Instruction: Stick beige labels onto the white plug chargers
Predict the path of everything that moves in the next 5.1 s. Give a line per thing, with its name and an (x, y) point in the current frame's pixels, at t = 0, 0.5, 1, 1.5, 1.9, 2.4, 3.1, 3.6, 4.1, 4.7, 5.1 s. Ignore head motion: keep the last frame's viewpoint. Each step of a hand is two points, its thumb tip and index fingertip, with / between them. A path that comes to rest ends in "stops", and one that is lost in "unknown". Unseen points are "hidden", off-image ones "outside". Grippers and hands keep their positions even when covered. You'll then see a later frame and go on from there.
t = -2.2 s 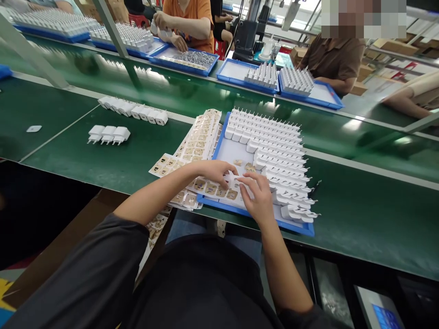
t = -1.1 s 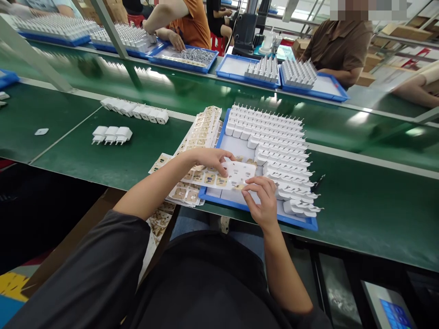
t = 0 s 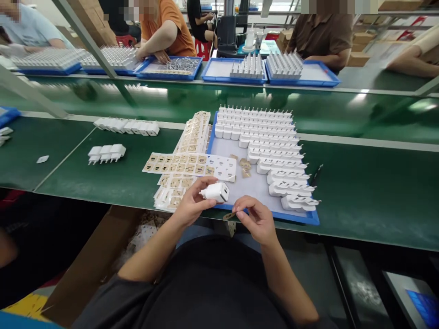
white plug charger: (216, 192) (208, 205) (206, 205) (203, 206) (203, 206) (203, 206) (201, 205) (198, 202) (194, 201) (195, 205) (163, 186)
beige label: (229, 216) (205, 228) (209, 207) (206, 207) (206, 207) (206, 207) (204, 207) (201, 207) (200, 211) (198, 206) hidden
left hand: (219, 201)/(216, 182) (211, 218)/(203, 198) (210, 214)/(202, 201) (209, 215)/(202, 200) (209, 214)/(201, 200) (209, 214)/(201, 200) (208, 211)/(201, 199) (206, 212)/(193, 204) (205, 210)/(194, 211) (203, 213)/(193, 201) (168, 190)/(161, 178)
right hand: (237, 212)/(236, 213) (213, 223)/(214, 224) (217, 201)/(219, 202) (213, 202)/(215, 202) (213, 201)/(214, 202) (213, 201)/(214, 201) (209, 202)/(212, 201) (209, 198)/(208, 193) (203, 202)/(201, 201) (202, 205)/(199, 207) (241, 178)/(239, 174)

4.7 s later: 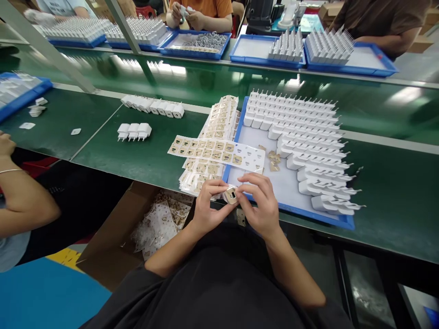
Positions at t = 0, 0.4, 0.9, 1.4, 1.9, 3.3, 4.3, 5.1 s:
sheet of beige labels: (217, 153) (217, 153) (217, 153) (222, 153) (208, 152) (210, 165) (215, 164) (215, 164)
white plug charger: (230, 194) (196, 170) (149, 128) (149, 132) stops
white plug charger: hidden hidden hidden hidden hidden hidden (312, 188) (245, 196)
beige label: hidden hidden hidden hidden hidden hidden (262, 222) (247, 214)
left hand: (235, 202)/(226, 190) (198, 175)/(192, 163) (160, 124)/(152, 125) (226, 151)/(228, 144) (229, 168)/(232, 159) (224, 171)/(225, 170) (307, 195)/(313, 186) (241, 206)/(236, 190)
right hand: (237, 195)/(234, 196) (273, 172)/(271, 167) (270, 176)/(266, 170) (245, 150)/(241, 141) (234, 170)/(231, 164) (233, 171)/(229, 173) (267, 214)/(265, 217) (255, 209)/(256, 208)

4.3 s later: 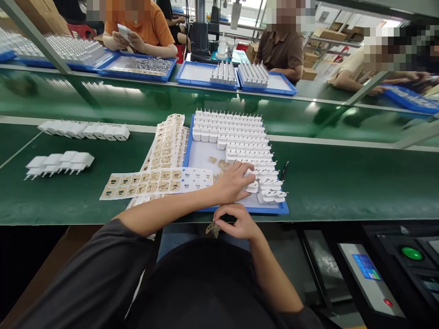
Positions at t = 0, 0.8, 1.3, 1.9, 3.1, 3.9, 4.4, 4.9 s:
white plug charger: (251, 186) (191, 208) (187, 214) (185, 215) (183, 208) (182, 213) (106, 176) (81, 156)
beige label: (213, 228) (193, 226) (194, 213) (193, 213) (191, 217) (186, 215) hidden hidden
left hand: (249, 192)/(251, 183) (190, 219)/(185, 204) (191, 222)/(188, 203) (191, 224)/(189, 203) (194, 220)/(186, 219) (189, 223)/(180, 210) (122, 175)/(111, 164) (98, 150)/(91, 148)
right hand: (216, 219)/(216, 223) (200, 218)/(201, 217) (202, 206)/(203, 207) (199, 208)/(202, 208) (192, 209)/(192, 205) (192, 218)/(188, 219) (221, 177)/(218, 170) (214, 181)/(211, 177)

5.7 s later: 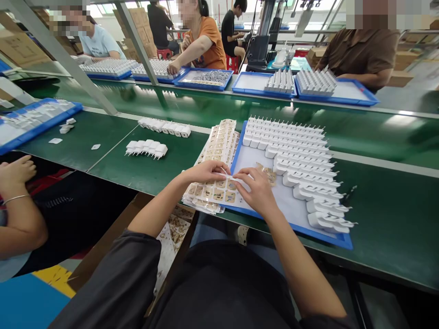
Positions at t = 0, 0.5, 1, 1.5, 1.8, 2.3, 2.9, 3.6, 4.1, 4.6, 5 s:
white plug charger: hidden hidden (291, 177) (282, 184) (250, 202) (240, 210) (239, 210) (238, 210) (240, 210) (238, 207) (238, 210)
beige label: hidden hidden (249, 212) (256, 211) (246, 230) (248, 226) (242, 212) (240, 212) (242, 215) (242, 218) (239, 212)
left hand: (228, 180)/(229, 175) (228, 176)/(229, 170) (283, 183)/(288, 169) (282, 193)/(275, 174) (250, 213)/(244, 194) (241, 219)/(240, 198) (245, 218)/(242, 202) (243, 216)/(243, 202) (243, 217)/(241, 206) (241, 215)/(243, 210) (241, 214)/(238, 203)
right hand: (237, 181)/(234, 178) (242, 184)/(240, 185) (254, 209)/(253, 211) (262, 209)/(261, 210) (253, 223)/(252, 225) (255, 215)/(254, 217) (250, 207)/(250, 208) (246, 207)/(249, 208) (251, 206)/(251, 200) (246, 210)/(247, 207) (244, 213)/(243, 213)

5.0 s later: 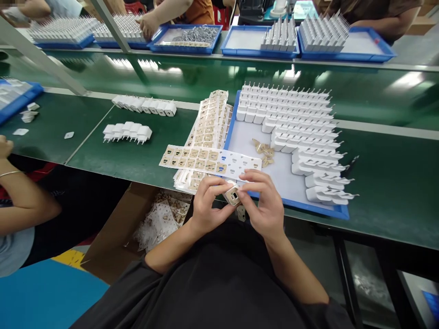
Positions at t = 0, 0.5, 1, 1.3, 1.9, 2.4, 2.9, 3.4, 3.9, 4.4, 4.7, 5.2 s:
sheet of beige labels: (211, 162) (211, 162) (211, 162) (206, 161) (207, 180) (213, 172) (204, 158) stops
white plug charger: (232, 194) (182, 153) (154, 128) (153, 133) stops
white plug charger: hidden hidden hidden hidden hidden hidden (273, 136) (289, 145) (240, 183) (232, 194) (230, 192) (228, 193)
beige label: hidden hidden hidden hidden hidden hidden (243, 183) (248, 180) (239, 202) (238, 193) (235, 192) (234, 192)
left hand: (236, 197)/(232, 186) (188, 155)/(180, 141) (162, 120)/(156, 120) (194, 136)/(192, 131) (219, 180)/(229, 172) (220, 172)/(229, 163) (269, 146)/(272, 131) (276, 155)/(275, 138) (239, 194)/(233, 177) (235, 196)/(235, 182) stops
right hand: (239, 196)/(237, 197) (270, 163)/(269, 153) (261, 166)/(258, 159) (240, 158)/(237, 150) (245, 166)/(239, 160) (239, 178)/(237, 180) (251, 182)/(249, 183) (258, 180)/(257, 181) (248, 197)/(249, 198) (247, 189)/(249, 187) (245, 187)/(246, 186) (242, 188)/(243, 185)

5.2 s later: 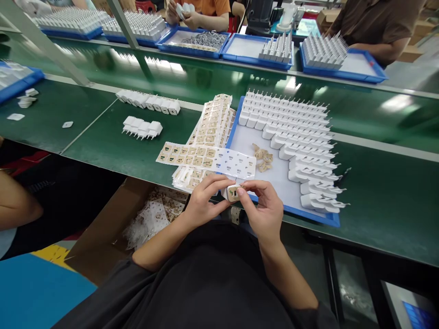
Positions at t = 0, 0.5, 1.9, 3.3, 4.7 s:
sheet of beige labels: (206, 159) (206, 159) (206, 159) (204, 162) (230, 169)
white plug charger: (231, 192) (230, 191) (214, 174) (141, 124) (141, 124)
left hand: (234, 197)/(236, 183) (231, 195)/(234, 184) (219, 179)/(213, 163) (210, 152)/(216, 143) (253, 149)/(255, 143)
right hand: (241, 190)/(243, 187) (238, 189)/(241, 183) (265, 171)/(264, 168) (235, 156)/(230, 150) (264, 184)/(261, 185)

